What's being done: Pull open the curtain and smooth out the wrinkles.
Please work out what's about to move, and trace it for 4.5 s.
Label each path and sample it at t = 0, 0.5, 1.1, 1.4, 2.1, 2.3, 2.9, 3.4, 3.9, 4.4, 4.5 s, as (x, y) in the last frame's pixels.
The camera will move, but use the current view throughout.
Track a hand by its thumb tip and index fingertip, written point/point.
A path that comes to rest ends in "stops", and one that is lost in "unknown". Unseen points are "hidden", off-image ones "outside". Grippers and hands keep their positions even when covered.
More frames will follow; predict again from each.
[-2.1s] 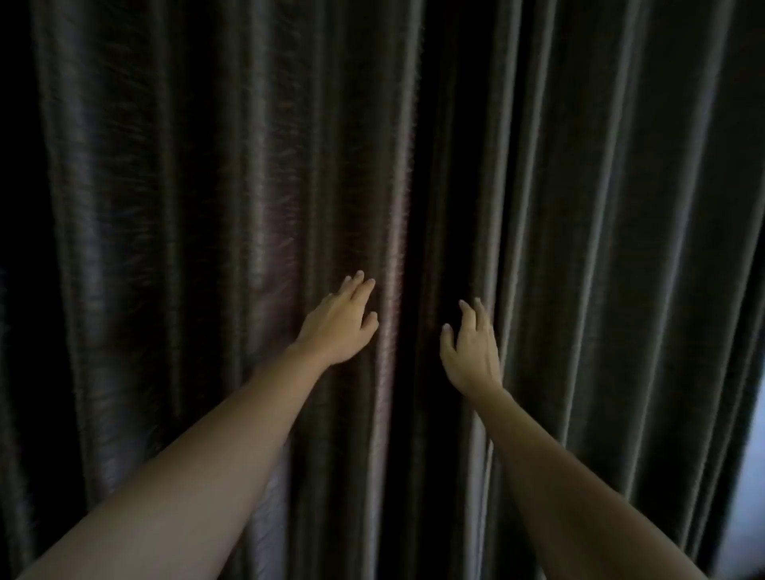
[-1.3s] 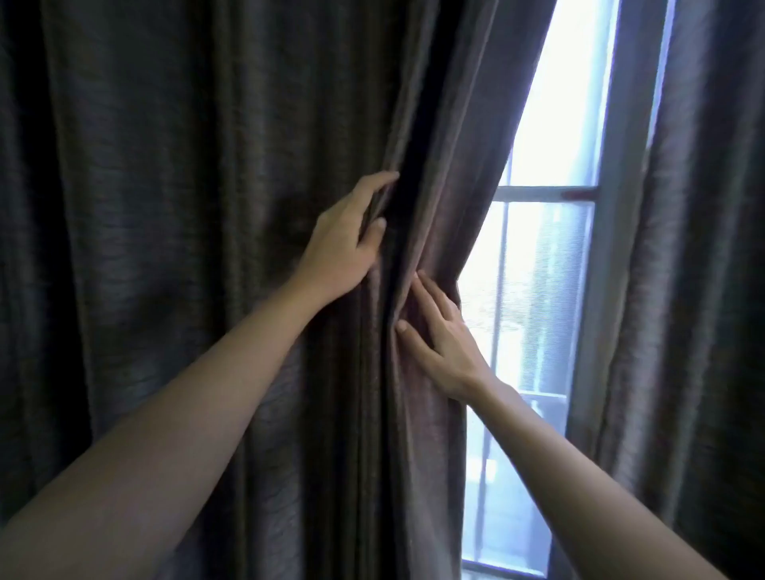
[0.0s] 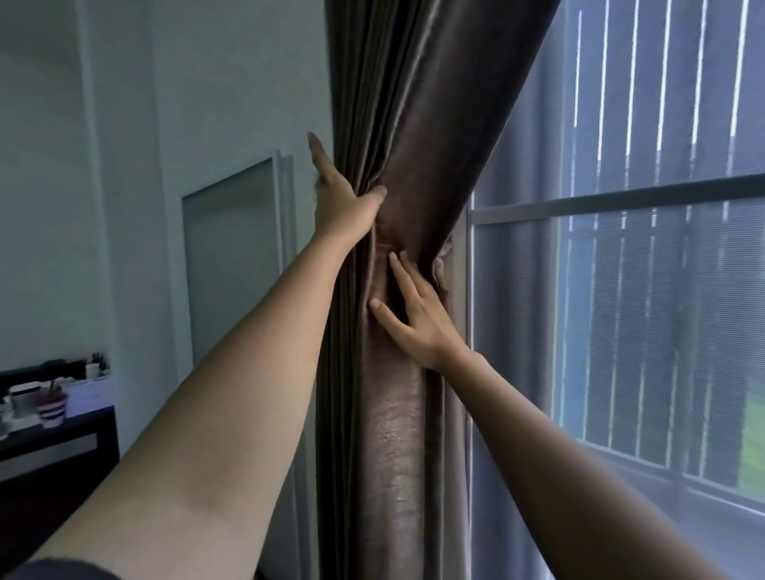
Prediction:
brown curtain panel: (394, 275) (369, 261) (510, 272) (578, 264) stops
left hand: (378, 190)/(317, 142) (353, 206)/(302, 151) (598, 220)/(621, 125) outside unknown
right hand: (370, 302)/(390, 254) (358, 327)/(365, 279) outside unknown

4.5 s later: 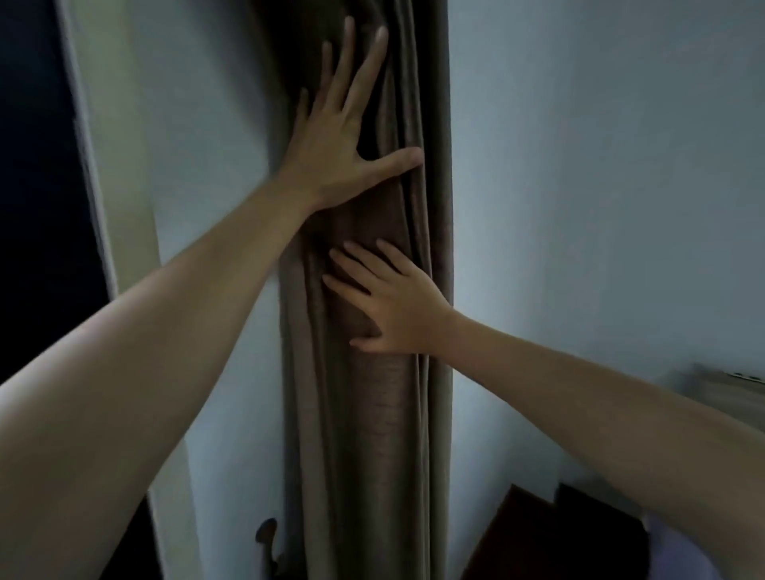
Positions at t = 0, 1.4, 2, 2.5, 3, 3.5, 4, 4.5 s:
brown curtain panel: (371, 245) outside outside outside outside outside outside outside

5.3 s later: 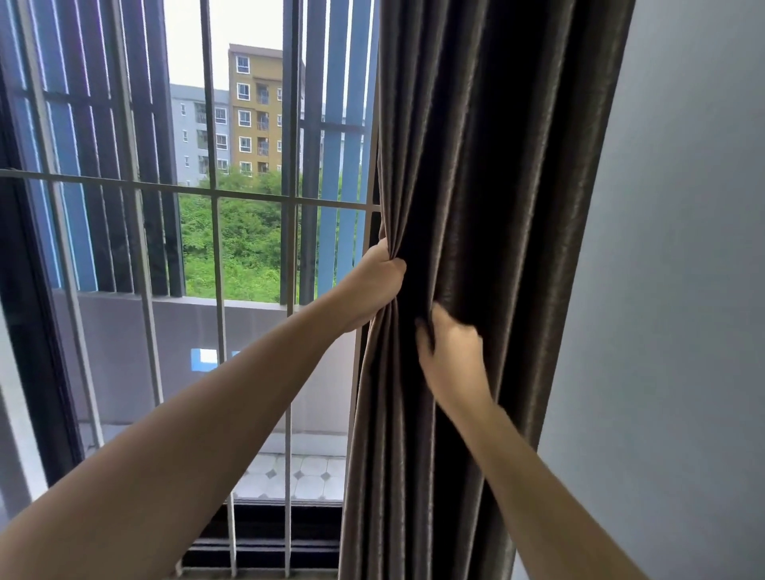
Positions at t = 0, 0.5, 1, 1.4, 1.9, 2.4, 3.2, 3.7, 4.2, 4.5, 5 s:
brown curtain panel: (478, 281) (480, 286) (471, 285) (478, 303) (487, 317) (485, 320) (435, 307) (434, 300) (436, 281) (439, 286) (432, 316)
left hand: (399, 273)/(421, 255) (427, 284)/(434, 280) (414, 276)/(434, 274) (408, 276)/(428, 262) (436, 275)/(450, 272) (429, 284)/(448, 280) (432, 286)/(445, 253) (432, 275)/(438, 277) (413, 287)/(423, 283) (423, 271)/(423, 277) (432, 282)/(434, 278)
right hand: (421, 322)/(417, 307) (401, 391)/(393, 379) (480, 286)/(527, 249) (428, 366)/(434, 333) (420, 376)/(422, 344) (530, 300)/(605, 268) (437, 386)/(427, 344) (413, 378)/(414, 345) (481, 263)/(428, 273) (478, 267)/(428, 272) (392, 338)/(411, 309)

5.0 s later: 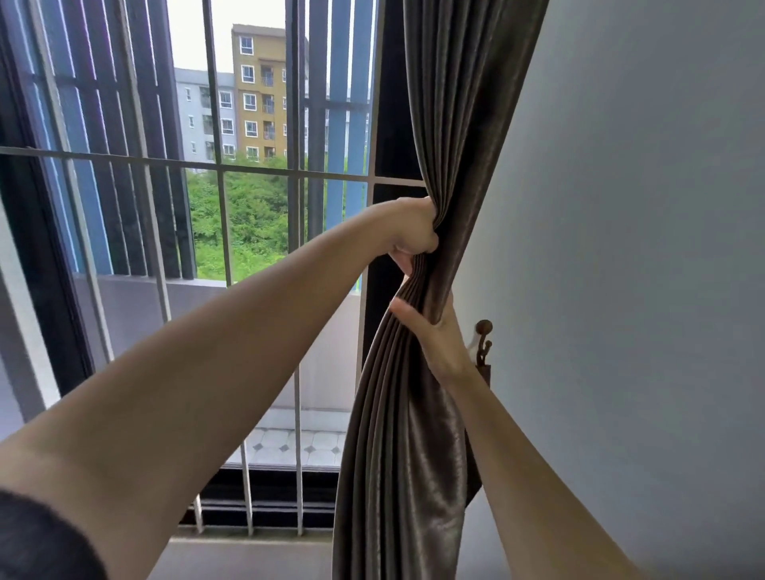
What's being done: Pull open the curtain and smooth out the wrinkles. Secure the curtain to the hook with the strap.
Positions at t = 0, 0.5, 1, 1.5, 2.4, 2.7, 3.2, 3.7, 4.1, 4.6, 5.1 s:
brown curtain panel: (430, 281) (448, 295) (574, 311) (607, 316) (469, 312) (449, 302) (459, 308) (441, 294) (444, 292) (444, 302) (439, 309)
brown fabric tieback strap: (476, 460) (476, 460) (476, 460) (485, 432) (366, 387) (356, 407) (362, 362) (413, 401) (439, 412) (479, 397) (490, 379)
left hand: (429, 247)/(432, 245) (460, 253)/(455, 231) (445, 370)/(430, 351) (483, 383)/(466, 374) (420, 346)/(418, 353) (397, 357)/(393, 362) (395, 334)/(384, 340) (423, 360)/(419, 360) (424, 358)/(428, 354) (469, 353)/(448, 324) (456, 343)/(451, 330)
right hand: (390, 302)/(410, 276) (417, 320)/(439, 281) (541, 326)/(549, 314) (579, 309)/(583, 300) (445, 310)/(454, 286) (426, 309)/(446, 273) (433, 306)/(455, 270) (416, 293)/(453, 260) (418, 252)/(450, 225) (421, 256)/(447, 230) (429, 299)/(444, 250)

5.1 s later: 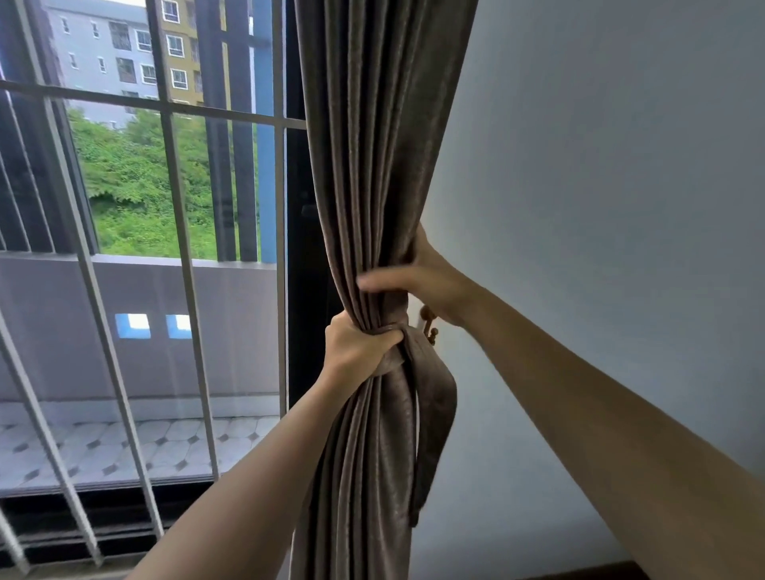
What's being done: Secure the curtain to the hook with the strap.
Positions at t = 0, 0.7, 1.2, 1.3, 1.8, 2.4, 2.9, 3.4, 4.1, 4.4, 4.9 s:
brown curtain panel: (377, 293) (383, 295) (378, 278) (382, 279) (388, 283) (386, 291) (380, 290) (381, 288) (383, 279) (376, 289) (376, 289)
brown fabric tieback strap: (433, 395) (448, 381) (382, 369) (384, 368) (384, 367) (380, 364) (377, 361) (378, 361) (379, 360) (378, 358) (368, 362)
left hand: (397, 334)/(391, 319) (413, 338)/(398, 317) (372, 354)/(385, 316) (369, 340)/(391, 319) (374, 337)/(384, 327) (366, 329)/(370, 330) (354, 323)/(350, 311) (356, 314)/(349, 312) (344, 319)/(330, 309) (327, 339)/(313, 334) (316, 356)/(293, 359)
right hand: (359, 284)/(380, 219) (434, 314)/(426, 305) (398, 364)/(383, 327) (375, 376)/(378, 325) (368, 372)/(375, 314) (368, 373)/(375, 313) (363, 367)/(379, 309) (355, 365)/(383, 307) (370, 383)/(393, 322) (391, 383)/(404, 338) (411, 402)/(396, 340)

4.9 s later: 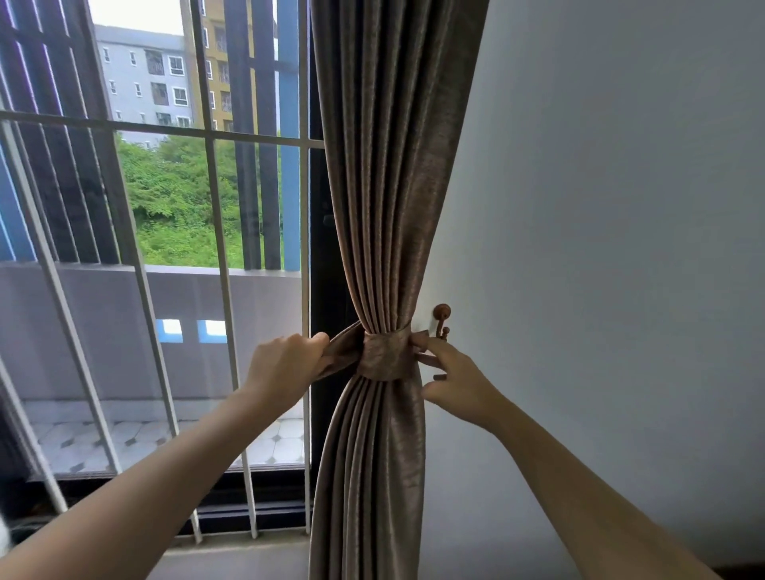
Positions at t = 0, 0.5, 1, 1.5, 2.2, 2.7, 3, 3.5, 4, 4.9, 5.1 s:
brown curtain panel: (385, 287) (385, 287) (392, 288) (388, 283) (373, 277) (373, 286) (376, 290) (382, 292) (383, 295) (402, 307) (402, 307)
brown fabric tieback strap: (382, 355) (386, 363) (404, 378) (410, 348) (387, 342) (387, 346) (390, 350) (395, 348) (395, 342) (403, 350) (403, 348)
left hand: (336, 350)/(315, 353) (377, 376)/(363, 384) (395, 348)/(399, 344) (395, 331)/(386, 323) (362, 323)/(352, 319) (364, 325)/(355, 320) (370, 328)/(362, 324) (378, 327)/(371, 324) (375, 332)/(373, 323) (377, 364)/(377, 374) (381, 356)/(376, 375)
right hand: (422, 391)/(408, 335) (430, 394)/(401, 345) (381, 394)/(391, 342) (448, 356)/(448, 351) (450, 324)/(448, 322) (447, 328)/(442, 332) (444, 349)/(443, 338) (449, 334)/(452, 332) (467, 316)/(456, 337) (420, 364)/(414, 374) (417, 358)/(413, 376)

